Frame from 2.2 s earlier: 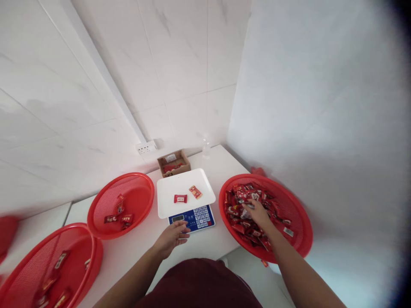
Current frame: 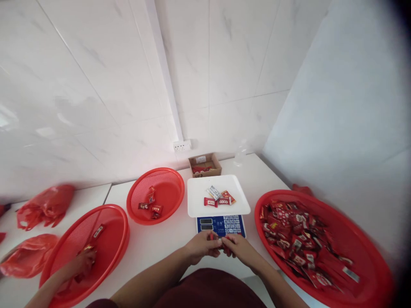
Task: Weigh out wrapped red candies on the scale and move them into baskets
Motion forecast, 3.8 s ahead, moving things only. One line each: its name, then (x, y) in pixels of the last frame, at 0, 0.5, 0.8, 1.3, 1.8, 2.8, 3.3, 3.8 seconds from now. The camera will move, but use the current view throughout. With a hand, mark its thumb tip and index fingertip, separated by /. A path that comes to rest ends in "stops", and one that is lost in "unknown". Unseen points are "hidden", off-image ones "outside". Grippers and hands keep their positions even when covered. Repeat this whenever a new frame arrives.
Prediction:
dark red wrapped candy: (219, 243) (225, 250) (226, 252) (228, 253) (219, 226) hidden hidden hidden
left hand: (224, 242)/(219, 240) (228, 252)/(221, 246) (228, 255)/(223, 251) (228, 256)/(223, 253) (222, 226)/(217, 222) (232, 221)/(233, 202) (231, 211)/(232, 198) (233, 207)/(234, 195)
right hand: (220, 238)/(225, 249) (226, 247)/(230, 259) (227, 249)/(232, 262) (229, 249)/(236, 261) (238, 248)/(234, 247) (244, 256)/(239, 252) (251, 259)/(246, 255) (254, 261)/(249, 257)

